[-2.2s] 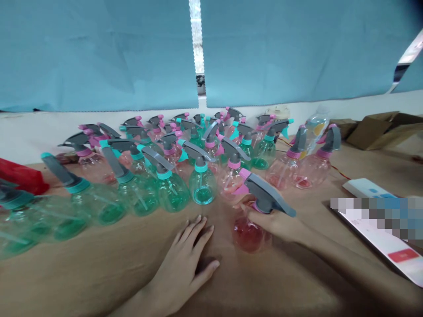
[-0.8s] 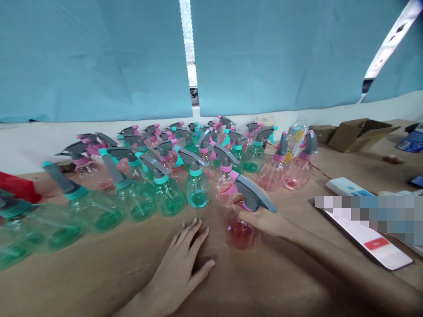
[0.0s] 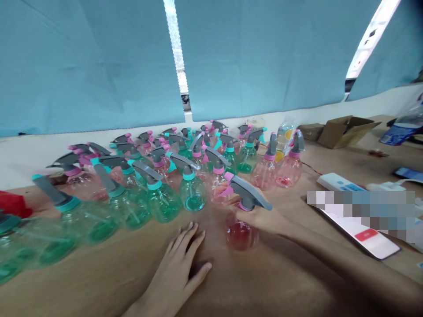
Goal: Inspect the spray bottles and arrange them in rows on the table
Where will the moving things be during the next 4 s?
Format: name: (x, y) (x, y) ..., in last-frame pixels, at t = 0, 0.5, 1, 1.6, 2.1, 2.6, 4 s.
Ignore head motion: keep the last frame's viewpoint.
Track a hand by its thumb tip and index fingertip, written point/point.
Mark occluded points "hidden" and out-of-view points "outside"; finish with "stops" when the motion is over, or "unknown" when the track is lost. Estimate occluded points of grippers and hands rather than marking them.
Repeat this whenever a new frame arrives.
pink spray bottle with grey head: (254, 217) (265, 216) (270, 205) (267, 197) (252, 179) (245, 172) (247, 171)
pink spray bottle with grey head: (267, 166) (267, 166) (267, 166) (267, 166) (267, 166) (267, 166) (282, 174)
left hand: (207, 264)/(205, 235) (215, 260)/(215, 236) (226, 259)/(231, 241) (229, 260)/(232, 241) (227, 260)/(231, 240) (227, 259)/(232, 239) (238, 252)/(242, 233)

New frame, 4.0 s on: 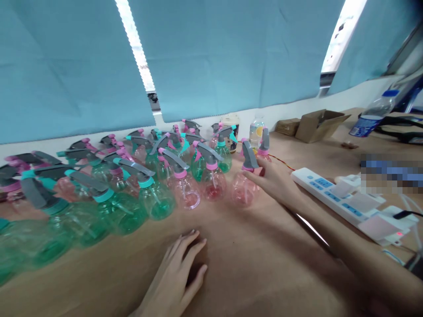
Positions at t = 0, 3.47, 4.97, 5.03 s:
pink spray bottle with grey head: (247, 177) (169, 257) (159, 251) (155, 251)
left hand: (201, 265)/(206, 243) (165, 295)/(169, 257) stops
right hand: (244, 172)/(248, 171) (182, 236)/(175, 233) (180, 237)/(175, 229) (176, 238)/(173, 231)

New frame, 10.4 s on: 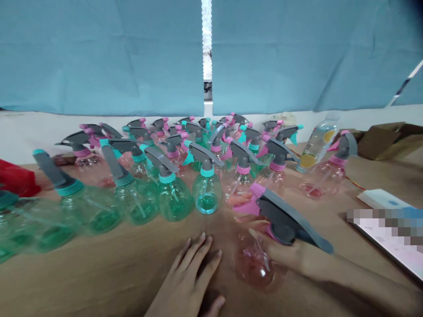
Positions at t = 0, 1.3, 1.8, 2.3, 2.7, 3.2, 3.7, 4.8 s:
pink spray bottle with grey head: (266, 245) (271, 247) (286, 261) (295, 255) (302, 250) (313, 179) (302, 168) (301, 166)
left hand: (215, 293)/(223, 254) (216, 292)/(223, 254) (218, 292)/(223, 255) (218, 288)/(223, 253) (221, 280)/(228, 252) (270, 273)/(285, 253) (288, 270)/(301, 248) (293, 261)/(311, 241)
right hand: (252, 237)/(238, 229) (259, 240)/(257, 239) (270, 246)/(278, 256) unknown

